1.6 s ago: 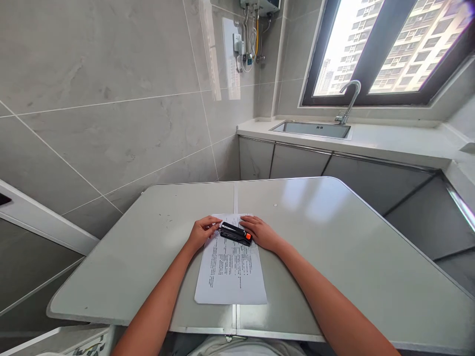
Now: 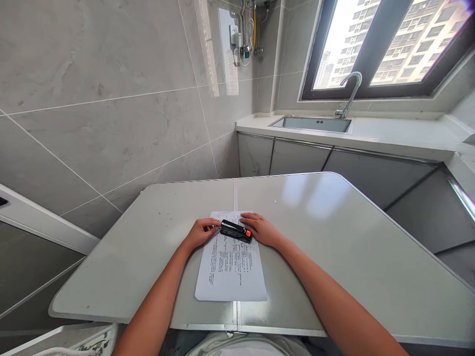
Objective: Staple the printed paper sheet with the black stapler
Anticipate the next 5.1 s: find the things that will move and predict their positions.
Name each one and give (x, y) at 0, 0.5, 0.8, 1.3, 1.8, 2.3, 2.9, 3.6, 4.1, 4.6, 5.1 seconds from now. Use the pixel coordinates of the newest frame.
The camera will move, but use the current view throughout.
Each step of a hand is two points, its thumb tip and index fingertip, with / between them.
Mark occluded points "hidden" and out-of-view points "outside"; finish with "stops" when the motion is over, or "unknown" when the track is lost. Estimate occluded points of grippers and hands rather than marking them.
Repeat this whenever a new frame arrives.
left hand: (220, 227)/(223, 226) (219, 228)/(223, 227) (220, 228)/(222, 228) (220, 227)/(222, 228) (219, 228)/(222, 228) (216, 227)/(218, 227) (215, 227)/(216, 224) (220, 229)/(218, 224) (223, 249)/(227, 231) (223, 249)/(223, 243) (221, 247)/(216, 244)
right hand: (246, 226)/(238, 222) (246, 226)/(238, 222) (246, 226)/(238, 222) (246, 226)/(238, 222) (246, 226)/(238, 221) (246, 226)/(238, 222) (240, 248)/(239, 231) (240, 229)/(240, 226) (239, 240)/(239, 236) stops

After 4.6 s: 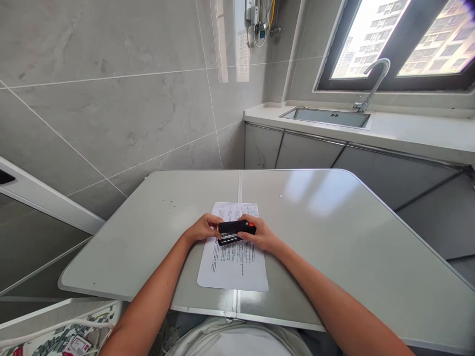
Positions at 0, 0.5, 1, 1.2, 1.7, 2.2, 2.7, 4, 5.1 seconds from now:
black stapler with orange button: (235, 230) (236, 229) (236, 227) (236, 228) (235, 227) (235, 227) (236, 227) (273, 248) (272, 226)
printed paper sheet: (234, 247) (234, 247) (234, 247) (234, 247) (234, 247) (234, 247) (234, 247) (230, 233) (232, 230)
left hand: (225, 239)/(226, 233) (224, 237)/(219, 234) (224, 236)/(224, 230) (224, 236)/(222, 230) (224, 235)/(222, 230) (225, 235)/(222, 229) (226, 235)/(223, 230) (234, 231)/(236, 214) (246, 248)/(249, 223)
right hand: (238, 233)/(239, 228) (238, 232)/(240, 228) (238, 230)/(238, 225) (238, 230)/(238, 225) (238, 230)/(238, 226) (239, 228)/(242, 220) (239, 230)/(241, 222) (282, 253)/(274, 245) (277, 231)/(269, 228)

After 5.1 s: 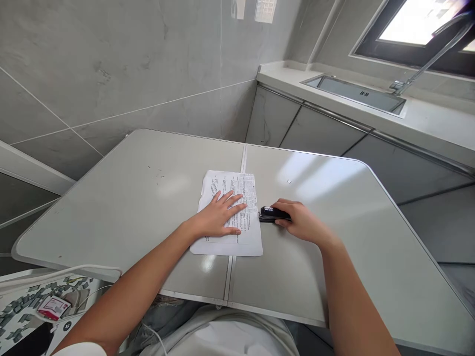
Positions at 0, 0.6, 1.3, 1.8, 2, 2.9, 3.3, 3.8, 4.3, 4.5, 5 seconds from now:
black stapler with orange button: (275, 215) (264, 211) (257, 212) (256, 210) (256, 211) (257, 209) (270, 209) (222, 198) (241, 207) (266, 213) (282, 222)
printed paper sheet: (228, 213) (227, 212) (227, 212) (227, 212) (227, 212) (227, 212) (221, 218) (219, 219) (243, 228) (271, 235) (282, 241)
left hand: (242, 234)/(248, 206) (236, 235)/(251, 224) (236, 236)/(251, 224) (235, 235)/(250, 223) (235, 235)/(250, 223) (231, 224)/(217, 220) (218, 204)/(198, 205) (159, 163)/(163, 183) (194, 181)/(182, 192) (203, 192)/(189, 199) (206, 199)/(202, 204)
right hand: (279, 220)/(270, 216) (261, 213)/(251, 204) (257, 213)/(245, 205) (256, 213)/(244, 205) (255, 213)/(243, 207) (257, 215)/(252, 208) (268, 210)/(274, 212) (223, 203)/(226, 202) (243, 212)/(244, 209) (267, 218)/(271, 216) (304, 197)/(315, 210)

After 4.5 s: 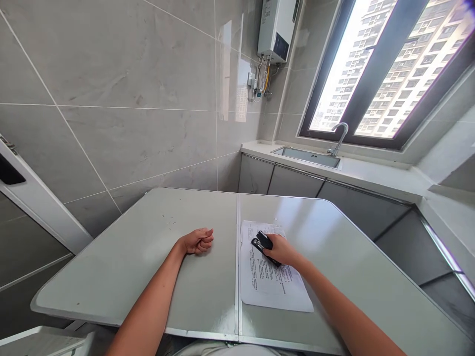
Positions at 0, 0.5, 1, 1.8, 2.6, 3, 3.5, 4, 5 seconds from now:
black stapler with orange button: (264, 246) (277, 252) stops
printed paper sheet: (272, 265) (280, 267) (280, 267) (280, 267) (280, 267) (280, 267) (281, 272) (259, 269) (201, 261)
left hand: (213, 231)/(200, 240) (215, 237)/(211, 242) (209, 251)/(214, 252) (205, 257)/(208, 259) (205, 256)/(211, 259) (202, 255)/(198, 255) (201, 253)/(198, 252) (200, 254)/(198, 252) (175, 222)/(169, 238)
right hand: (266, 252)/(269, 249) (289, 229)/(302, 240) (288, 248)/(301, 243) (293, 252)/(297, 243) (291, 252)/(295, 243) (280, 224)/(289, 232) (263, 229)/(267, 219) (238, 231)/(237, 219) (195, 224)/(200, 213)

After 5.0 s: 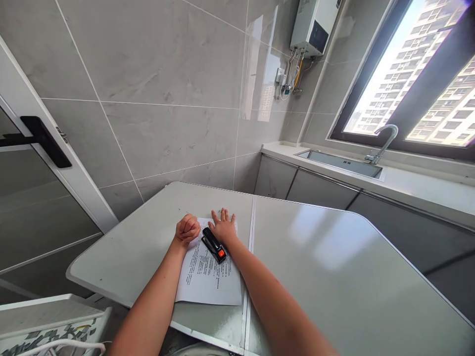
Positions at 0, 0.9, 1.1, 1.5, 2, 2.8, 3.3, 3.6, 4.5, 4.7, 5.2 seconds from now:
black stapler with orange button: (214, 245) (214, 245) (214, 245) (214, 245) (214, 245) (214, 245) (214, 245) (214, 245) (253, 245) stops
printed paper sheet: (212, 261) (212, 262) (212, 262) (212, 263) (213, 261) (213, 260) (230, 264) (247, 266) (254, 280) stops
left hand: (189, 218)/(183, 233) (189, 222)/(184, 234) (193, 223)/(186, 234) (192, 225)/(187, 235) (194, 226)/(188, 234) (197, 226)/(190, 232) (203, 232)/(193, 236) (212, 244)/(201, 243) (231, 240)/(238, 237) (231, 244)/(237, 239) (239, 252)/(238, 244)
right hand: (209, 223)/(214, 212) (230, 219)/(229, 216) (236, 234)/(236, 231) (230, 245)/(228, 239) (234, 239)/(236, 233) (241, 249)/(230, 236) (259, 253)/(247, 247) (272, 254)/(261, 248) (258, 249)/(251, 237) (256, 246)/(250, 235) (259, 245)/(264, 244)

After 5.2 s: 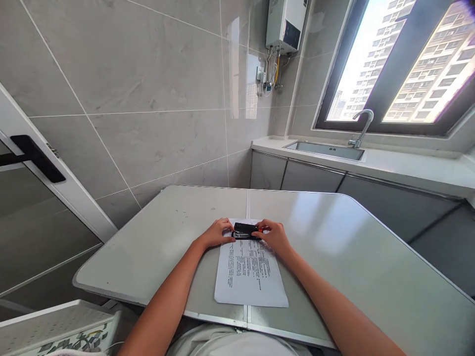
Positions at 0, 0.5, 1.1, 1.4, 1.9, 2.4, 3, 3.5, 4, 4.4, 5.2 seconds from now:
small strip of staples: hidden hidden hidden hidden hidden hidden (217, 212) (219, 217) hidden hidden (266, 214)
left hand: (236, 241)/(234, 234) (234, 239)/(231, 233) (233, 237)/(231, 231) (231, 222)/(230, 212) (224, 214)/(233, 221) (225, 219)/(231, 221) (220, 215)/(222, 209) (224, 219)/(226, 216) (228, 248)/(226, 238) (228, 258)/(222, 243) (219, 235)/(211, 236)
right hand: (253, 231)/(258, 231) (252, 229)/(255, 227) (249, 234)/(248, 228) (258, 228)/(250, 223) (248, 236)/(240, 236) (246, 237)/(240, 238) (255, 231)/(256, 226) (251, 236)/(251, 230) (248, 231)/(248, 230) (229, 262)/(224, 260) (269, 218)/(266, 220)

